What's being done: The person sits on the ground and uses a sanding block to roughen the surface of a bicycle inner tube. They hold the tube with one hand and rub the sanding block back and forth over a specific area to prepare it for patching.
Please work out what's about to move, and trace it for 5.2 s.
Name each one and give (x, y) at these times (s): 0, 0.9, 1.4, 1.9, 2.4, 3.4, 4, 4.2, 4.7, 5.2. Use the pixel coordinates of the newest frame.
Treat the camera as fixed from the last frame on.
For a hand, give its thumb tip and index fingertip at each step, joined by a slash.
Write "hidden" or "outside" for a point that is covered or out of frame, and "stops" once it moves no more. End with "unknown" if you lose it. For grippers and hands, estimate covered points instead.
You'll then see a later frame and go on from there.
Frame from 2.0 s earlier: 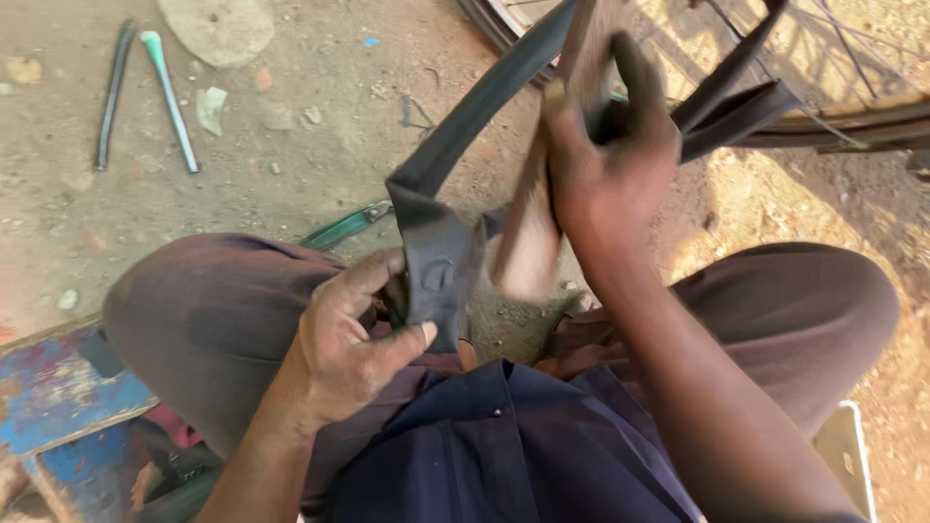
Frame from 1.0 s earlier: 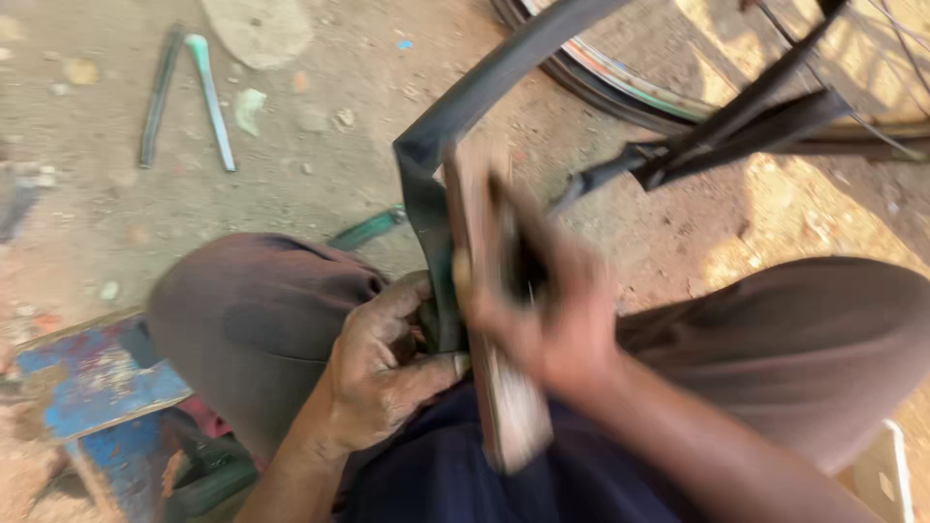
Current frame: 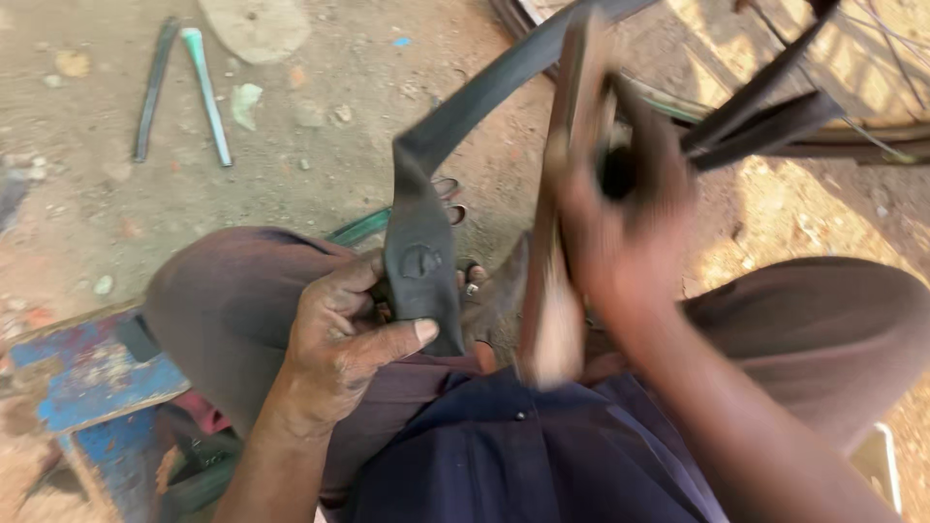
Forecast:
wooden sanding block: (567, 196) (488, 372) (540, 194) (589, 149) (513, 364) (567, 163) (502, 362) (588, 157) (551, 340) (521, 333)
black bicycle inner tube: (414, 174) (402, 138) (452, 211) (460, 210) (410, 153) (473, 213) (424, 171) (476, 225) (448, 194) (436, 181)
left hand: (439, 335)/(448, 267) (453, 324)/(455, 283) (465, 344)/(484, 290) (467, 325)/(471, 275) (457, 317)/(459, 281) (478, 335)/(484, 280) (465, 324)/(455, 291) (473, 341)/(466, 315) (474, 326)/(467, 288) (482, 331)/(476, 280)
right hand: (552, 158)/(605, 92) (487, 218)/(528, 136) (534, 164)/(588, 96) (569, 138)/(623, 88) (496, 212)/(537, 144) (557, 136)/(619, 90) (466, 314)/(494, 216) (565, 146)/(626, 97) (518, 273)/(549, 199) (497, 274)/(530, 189)

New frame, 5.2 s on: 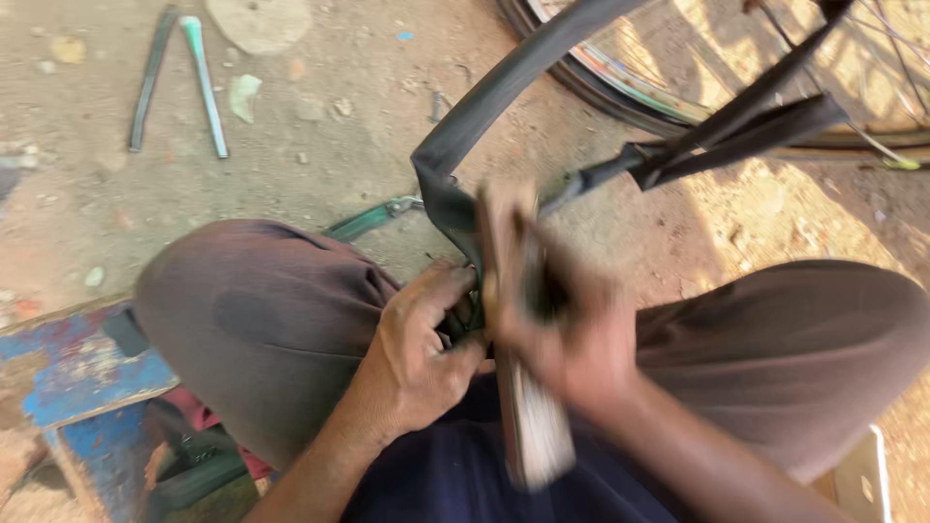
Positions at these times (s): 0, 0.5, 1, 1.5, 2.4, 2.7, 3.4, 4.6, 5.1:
wooden sanding block: (520, 334) (574, 158) (556, 236) (498, 371) (517, 203) (483, 345) (512, 338) (504, 364) (666, 235)
black bicycle inner tube: (436, 177) (480, 215) (447, 190) (417, 156) (433, 178) (400, 128) (415, 154) (468, 187) (412, 144)
left hand: (480, 332)/(475, 279) (486, 323)/(483, 273) (465, 316)/(461, 273) (469, 316)/(471, 267) (458, 318)/(462, 263) (445, 310)/(445, 254) (434, 306)/(421, 251) (437, 311)/(434, 269) (438, 284)/(436, 240)
right hand: (497, 274)/(532, 188) (568, 137)/(622, 87) (540, 191)/(590, 120) (487, 287)/(524, 198) (514, 169)/(556, 116) (462, 252)/(494, 164) (489, 278)/(526, 185) (479, 293)/(521, 177) (691, 135)/(594, 126)

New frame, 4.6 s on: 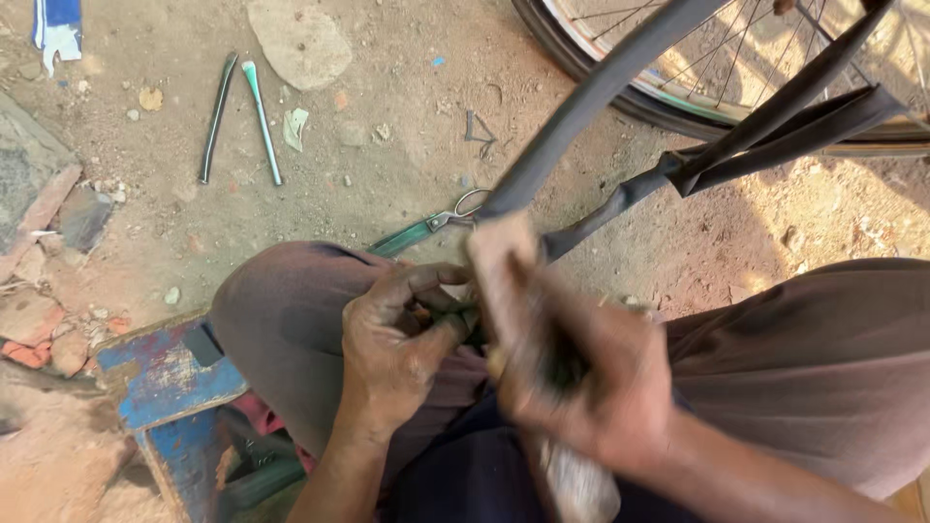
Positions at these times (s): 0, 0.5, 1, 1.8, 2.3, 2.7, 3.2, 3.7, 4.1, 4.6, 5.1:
wooden sanding block: (541, 370) (699, 243) (596, 160) (583, 186) (513, 399) (516, 394) (550, 220) (564, 180) (558, 209) (505, 392) (541, 269)
black bicycle inner tube: (501, 203) (449, 166) (486, 208) (490, 213) (446, 163) (443, 162) (473, 202) (499, 224) (499, 225) (440, 176) (473, 216)
left hand: (476, 322)/(472, 282) (476, 295)/(473, 254) (503, 314)/(496, 270) (479, 316)/(470, 266) (482, 320)/(475, 271) (489, 315)/(487, 264) (497, 334)/(497, 286) (483, 321)/(478, 274) (483, 327)/(476, 296) (468, 344)/(471, 304) (490, 359)/(494, 316)
right hand: (514, 303)/(551, 193) (718, 144)/(622, 140) (578, 145)/(663, 71) (564, 138)/(647, 64) (495, 309)/(535, 195) (495, 290)/(541, 179) (535, 164)/(607, 87) (541, 151)/(638, 62) (525, 192)/(607, 94) (476, 327)/(532, 195) (510, 228)/(575, 126)

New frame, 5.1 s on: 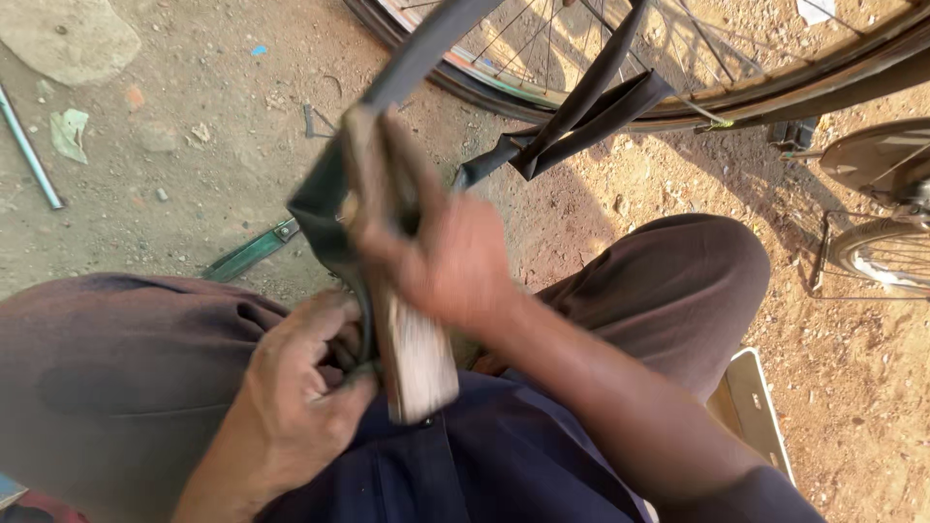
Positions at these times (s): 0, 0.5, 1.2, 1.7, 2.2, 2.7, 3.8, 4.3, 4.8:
wooden sanding block: (395, 264) (429, 162) (413, 207) (355, 268) (362, 394) (400, 222) (391, 376) (369, 226) (367, 201)
black bicycle inner tube: (317, 218) (355, 237) (345, 235) (289, 196) (250, 172) (323, 226) (255, 170) (333, 132) (394, 103)
left hand: (360, 370)/(359, 323) (362, 358)/(351, 313) (371, 358)/(359, 307) (323, 345)/(313, 283) (308, 358)/(306, 305) (339, 369)/(324, 310) (328, 336)/(326, 300) unknown
right hand: (353, 225)/(407, 111) (395, 131)/(467, 39) (368, 186)/(441, 86) (313, 234)/(390, 97) (334, 341)/(365, 182) (360, 174)/(431, 71) (353, 325)/(379, 182) (325, 217)/(375, 163) (338, 215)/(397, 90)

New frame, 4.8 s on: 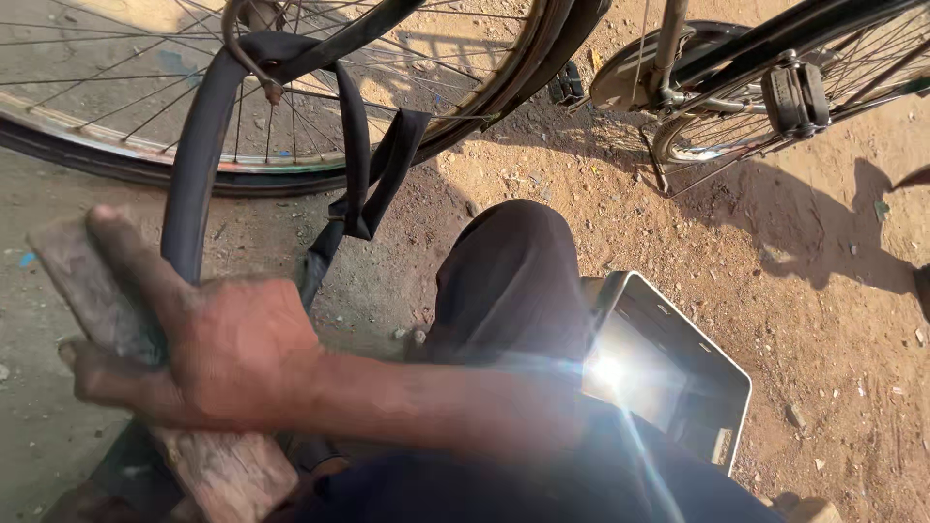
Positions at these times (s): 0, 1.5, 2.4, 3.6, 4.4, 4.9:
wooden sanding block: (157, 370) (208, 308) (292, 324) (277, 254) outside (203, 378)
black bicycle inner tube: (182, 247) (175, 395) (6, 395) (85, 393) (61, 393) (133, 417)
left hand: (193, 476)/(173, 449) (237, 496)/(213, 457) (180, 507)/(174, 459) (232, 496)/(207, 451) (231, 498)/(200, 462) (230, 515)/(212, 445)
right hand: (121, 406)/(142, 255) (157, 331)/(189, 205) (212, 295)/(222, 193) (223, 288)/(249, 233) (179, 511)/(132, 370) (145, 369)/(151, 252)

